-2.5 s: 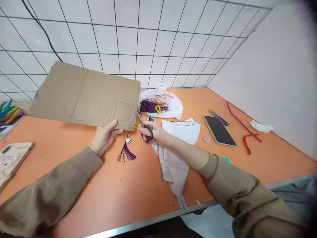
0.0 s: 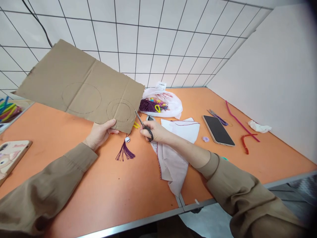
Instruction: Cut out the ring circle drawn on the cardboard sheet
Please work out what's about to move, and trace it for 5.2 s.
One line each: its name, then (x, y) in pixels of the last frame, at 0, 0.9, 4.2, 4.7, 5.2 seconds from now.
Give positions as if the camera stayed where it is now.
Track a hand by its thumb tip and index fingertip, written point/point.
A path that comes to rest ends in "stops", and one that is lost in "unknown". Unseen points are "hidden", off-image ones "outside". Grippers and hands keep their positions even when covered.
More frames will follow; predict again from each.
brown cardboard sheet with drawn circles: (85, 87) (93, 96) (107, 80) (103, 72) (117, 86)
black-handled scissors: (143, 124) (141, 129) (136, 129) (142, 138) (148, 142)
left hand: (117, 120)/(115, 108) (107, 114)/(110, 106) (114, 101)/(120, 95) (93, 102)/(90, 79) (101, 108)/(107, 89)
right hand: (141, 133)/(143, 132) (139, 143)/(144, 131) (133, 132)/(129, 133) (150, 161)/(136, 149) (152, 156)/(137, 146)

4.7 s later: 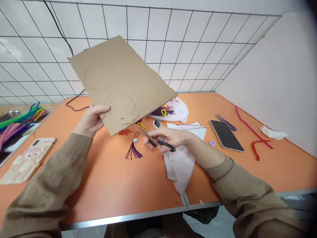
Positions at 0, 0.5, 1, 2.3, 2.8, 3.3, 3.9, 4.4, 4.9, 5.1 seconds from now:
brown cardboard sheet with drawn circles: (119, 83) (129, 94) (131, 97) (87, 63) (115, 83) (121, 93) (123, 100) (108, 90) (104, 91) (100, 89)
black-handled scissors: (150, 138) (155, 142) (145, 137) (150, 117) (172, 105) (178, 100) (172, 103) (147, 126) (142, 138) (140, 139)
left hand: (110, 107)/(109, 88) (116, 112)/(121, 96) (121, 113)/(125, 102) (112, 102)/(106, 89) (120, 112)/(119, 99) (114, 115)/(114, 101) (131, 129)/(130, 119) (131, 129)/(130, 122) (126, 129)/(123, 120) (125, 130)/(123, 120)
right hand: (157, 158)/(145, 148) (159, 155)/(145, 145) (152, 153)/(140, 143) (159, 120)/(143, 125) (159, 109)/(165, 105) (170, 103)/(169, 100) (165, 108)/(167, 104) (152, 133)/(136, 134) (144, 141)/(136, 146) (144, 142)/(135, 148)

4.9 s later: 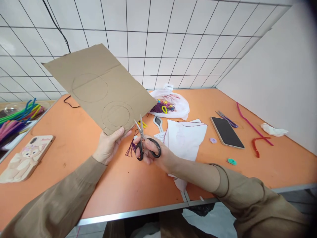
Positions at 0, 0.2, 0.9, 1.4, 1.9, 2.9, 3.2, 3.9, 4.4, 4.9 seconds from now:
brown cardboard sheet with drawn circles: (102, 87) (98, 84) (96, 78) (96, 86) (92, 82) (87, 85) (88, 84) (102, 91) (98, 86) (95, 81)
black-handled scissors: (142, 136) (141, 137) (141, 137) (140, 140) stops
left hand: (126, 127)/(122, 117) (125, 127)/(122, 117) (126, 128)/(122, 117) (130, 130)/(124, 121) (130, 130)/(123, 121) (129, 131)/(121, 121) (129, 131)/(121, 120) (126, 129)/(121, 120) (129, 130)/(123, 121) (129, 132)/(125, 123)
right hand: (145, 139)/(136, 143) (144, 140)/(135, 146) (146, 136)/(135, 146) (143, 140)/(134, 147) (142, 142)/(134, 149) (143, 145)/(134, 152) (145, 144)/(135, 152) (145, 144)/(134, 148) (142, 144)/(134, 148) (139, 146)/(136, 149)

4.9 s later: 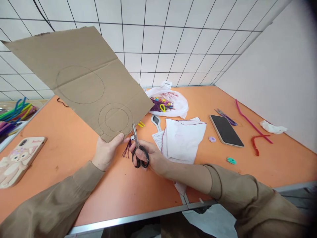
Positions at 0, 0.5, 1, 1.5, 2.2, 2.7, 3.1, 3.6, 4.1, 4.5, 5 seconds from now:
brown cardboard sheet with drawn circles: (86, 77) (83, 84) (87, 87) (83, 84) (88, 84) (86, 76) (89, 79) (94, 88) (103, 98) (80, 83) (98, 91)
black-handled scissors: (137, 143) (138, 142) (137, 141) (136, 146) (138, 140) (139, 141) (139, 141) (138, 141) (137, 139) (139, 138) (142, 128)
left hand: (125, 132)/(121, 123) (126, 133)/(122, 124) (123, 132)/(118, 122) (122, 129)/(116, 121) (122, 130)/(117, 121) (124, 132)/(120, 122) (126, 133)/(125, 127) (126, 133)/(123, 124) (123, 131)/(119, 123) (116, 125)/(111, 116) (109, 122)/(108, 116)
right hand: (135, 148)/(132, 151) (137, 147)/(134, 151) (137, 144)/(133, 150) (131, 158)/(131, 155) (135, 148)/(132, 147) (138, 144)/(134, 147) (134, 150)/(135, 148) (132, 150)/(137, 149) (136, 141)/(134, 146) (130, 151)/(134, 144) (135, 139)/(140, 128)

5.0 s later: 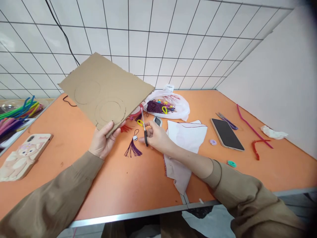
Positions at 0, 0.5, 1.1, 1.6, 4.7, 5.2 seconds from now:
brown cardboard sheet with drawn circles: (105, 92) (112, 82) (118, 84) (127, 82) (99, 93) (98, 93)
black-handled scissors: (145, 128) (137, 151) (134, 153) (140, 153) stops
left hand: (114, 121)/(113, 116) (128, 125)/(126, 121) (133, 123)/(132, 122) (139, 128)/(139, 126) (138, 124)/(139, 120) (137, 121)/(138, 119)
right hand: (137, 139)/(142, 128) (148, 155)/(147, 153) (139, 157)/(139, 154) (145, 126)/(147, 129) (148, 133)/(148, 133) (145, 131)/(146, 131)

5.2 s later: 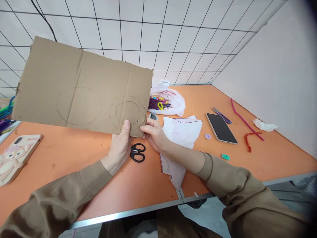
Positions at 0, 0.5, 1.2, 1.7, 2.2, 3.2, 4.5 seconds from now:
brown cardboard sheet with drawn circles: (87, 89) (93, 103) (83, 95) (86, 101) (80, 91) (101, 85) (108, 93)
black-handled scissors: (133, 151) (133, 151) (133, 151) (133, 151) (133, 151) (127, 154) (143, 113)
left hand: (130, 118)/(132, 116) (133, 120)/(137, 121) (131, 121)/(136, 124) (131, 120)/(139, 126) (130, 119)/(136, 125) (112, 106)/(113, 99) (110, 108)/(111, 99)
right hand: (140, 128)/(141, 128) (141, 128)/(141, 128) (141, 129)/(142, 130) (140, 127)/(142, 128) (140, 126)/(141, 128) (141, 154)/(136, 154) (151, 128)/(142, 118)

